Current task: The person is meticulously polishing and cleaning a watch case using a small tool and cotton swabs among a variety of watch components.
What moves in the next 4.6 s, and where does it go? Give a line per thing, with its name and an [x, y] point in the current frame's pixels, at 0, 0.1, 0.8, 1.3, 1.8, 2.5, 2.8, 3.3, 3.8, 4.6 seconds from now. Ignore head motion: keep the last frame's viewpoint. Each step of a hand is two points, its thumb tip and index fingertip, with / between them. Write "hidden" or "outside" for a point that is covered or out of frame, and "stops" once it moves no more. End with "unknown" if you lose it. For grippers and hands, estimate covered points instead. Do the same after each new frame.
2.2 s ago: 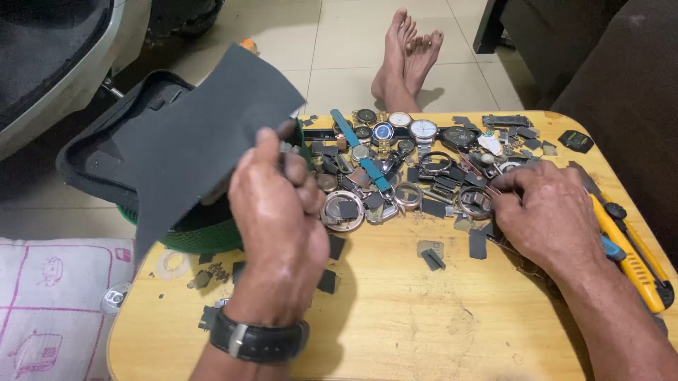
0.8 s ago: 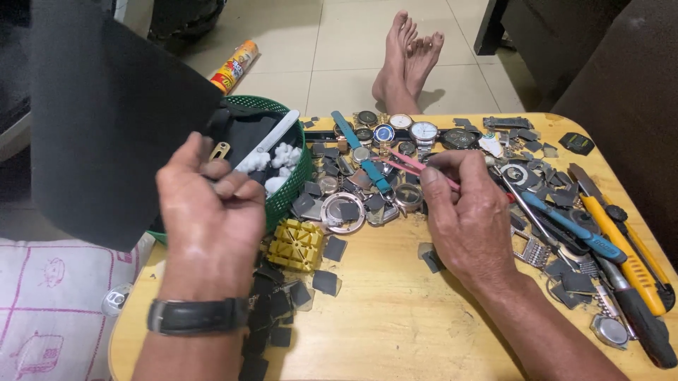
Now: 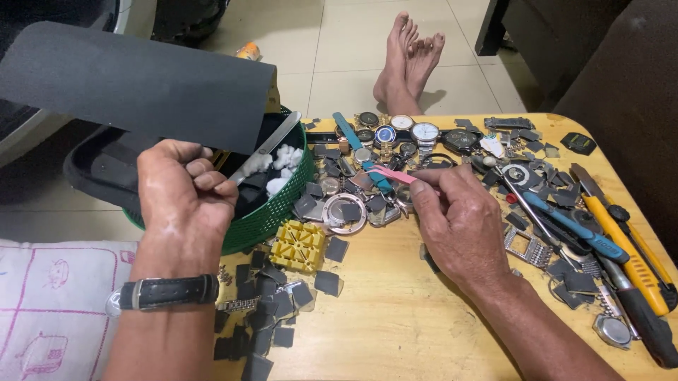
dark gray sandpaper sheet: [143, 85] [138, 81] [248, 180] [197, 148] [177, 142] [152, 147] [177, 156] stops
pink tweezers: [398, 176] [398, 175] [397, 177] [397, 176] [393, 177] [306, 156] [285, 163] [286, 164] [345, 158] [420, 180]
small white cotton wad: [287, 157] [287, 157] [287, 157] [287, 157] [287, 157] [287, 157] [287, 157] [287, 157] [302, 154] [381, 151]
left hand: [188, 149]/[196, 146] [178, 152]/[184, 153] [143, 136]/[158, 135] [141, 148]/[97, 131] [270, 163]/[226, 141] [233, 170]/[242, 147] [227, 174]/[238, 150] [224, 173]/[236, 152] [268, 127]/[281, 147] [368, 150]/[380, 150]
right hand: [419, 185]/[415, 179] [420, 183]/[416, 180] [419, 188]/[415, 187] [417, 188]/[415, 189] [413, 189]/[409, 191] [330, 164]/[319, 155] [304, 165]/[298, 160] [308, 160]/[298, 160] [367, 170]/[357, 159] [422, 189]/[425, 180]

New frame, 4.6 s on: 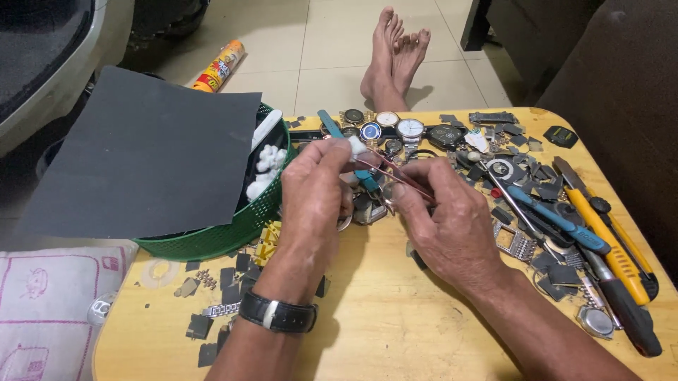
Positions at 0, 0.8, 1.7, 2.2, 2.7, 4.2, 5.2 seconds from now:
pink tweezers: [396, 176] [411, 189] [408, 194] [403, 196] [400, 199] [394, 200] [403, 191]
small white cotton wad: [356, 147] [376, 164] [375, 164] [373, 175] [370, 175] [363, 178] [371, 171]
small silver watch case: hidden hidden [368, 186] [370, 205] [360, 189] [362, 190] [358, 184]
left hand: [344, 147]/[356, 146] [368, 184]/[366, 147] [363, 165]/[361, 145] [369, 184]/[374, 163] [368, 204]/[349, 146] [364, 204]/[357, 147] [374, 184]/[373, 160]
right hand: [399, 185]/[402, 176] [414, 202]/[417, 191] [409, 209]/[414, 199] [410, 213]/[409, 202] [412, 216]/[411, 207] [407, 220]/[408, 210] [411, 213]/[416, 200]

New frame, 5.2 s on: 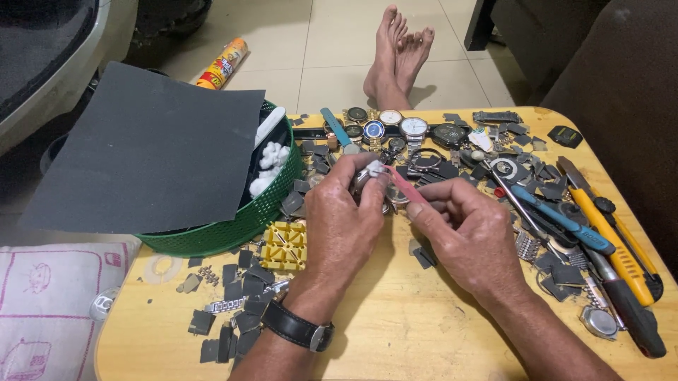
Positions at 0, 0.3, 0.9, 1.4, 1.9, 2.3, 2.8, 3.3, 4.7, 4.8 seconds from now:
left hand: [378, 182]/[377, 157] [380, 190]/[389, 151] [372, 184]/[377, 158] [371, 185]/[362, 154] [388, 200]/[370, 167] [387, 201]/[367, 169] [385, 197]/[372, 164] [386, 202]/[372, 169] [385, 196]/[365, 160] [387, 198]/[373, 161]

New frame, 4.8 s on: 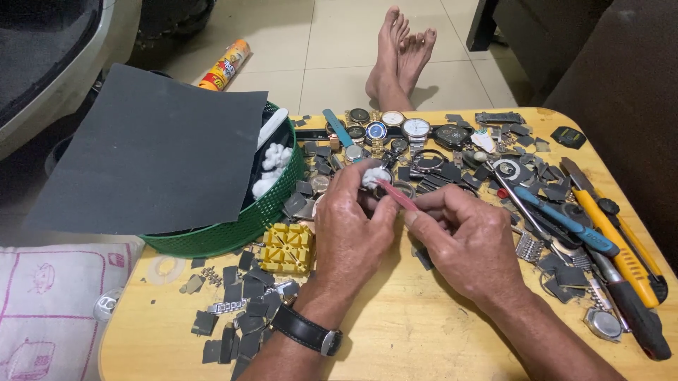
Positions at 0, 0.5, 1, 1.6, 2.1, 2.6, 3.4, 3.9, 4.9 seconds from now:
pink tweezers: [400, 197] [405, 195] [414, 192] [405, 191] [405, 191] [399, 203] [407, 189] [399, 206] [409, 188]
small white cotton wad: [375, 177] [380, 173] [370, 167] [379, 170] [378, 168] [367, 178] [381, 165] [369, 183] [387, 164]
left hand: [388, 199]/[374, 162] [386, 193]/[378, 160] [380, 184]/[364, 160] [389, 191]/[375, 162] [387, 194]/[367, 164] [381, 190]/[356, 164] [383, 195]/[363, 159] [380, 193]/[353, 158] [382, 200]/[372, 158]
right hand: [414, 219]/[415, 207] [414, 220]/[417, 206] [420, 213]/[426, 201] [415, 213]/[418, 205] [413, 212]/[414, 204] [409, 221]/[408, 215] [416, 212]/[421, 205] [411, 228]/[412, 223] [417, 215]/[423, 206]

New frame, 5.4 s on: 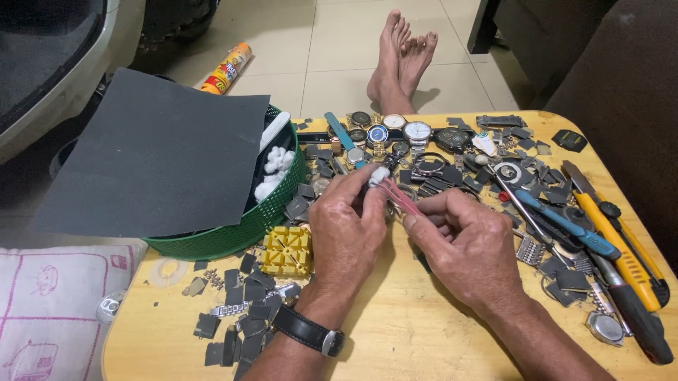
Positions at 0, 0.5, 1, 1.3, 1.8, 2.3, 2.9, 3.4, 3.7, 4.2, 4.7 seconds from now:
left hand: [381, 190]/[377, 165] [382, 189]/[376, 162] [384, 195]/[374, 159] [385, 192]/[383, 152] [380, 189]/[376, 159] [379, 194]/[353, 151] [377, 194]/[362, 154] [375, 194]/[371, 155] [380, 190]/[377, 160] [373, 200]/[366, 156] [375, 199]/[364, 155]

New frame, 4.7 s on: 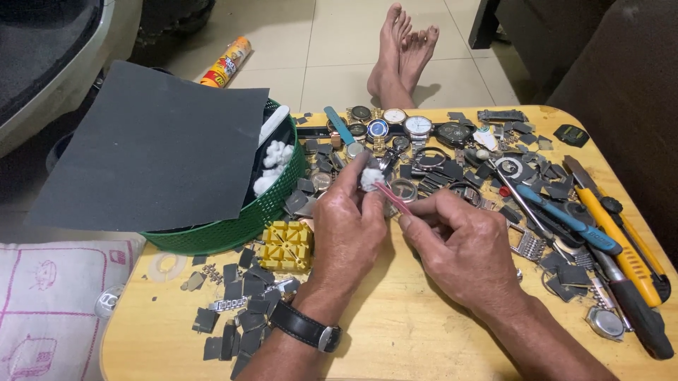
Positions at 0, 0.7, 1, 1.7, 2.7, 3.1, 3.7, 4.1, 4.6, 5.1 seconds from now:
pink tweezers: [395, 201] [396, 196] [396, 196] [403, 191] stops
small white cotton wad: [371, 179] [372, 176] [374, 175] [381, 169] [383, 168] [381, 171] [378, 171] [382, 169] [371, 163] [381, 164]
small silver watch case: [367, 184] [367, 183] [368, 182] [372, 175] [363, 165] [360, 168] [363, 169] [371, 177] hidden hidden
left hand: [374, 196]/[363, 152] [373, 199]/[359, 153] [375, 196]/[360, 153] [383, 189]/[378, 164] [368, 175]/[357, 152] [365, 173]/[352, 151] [368, 179]/[357, 147] [379, 186]/[380, 151] [373, 178]/[370, 153] [379, 181]/[380, 154]

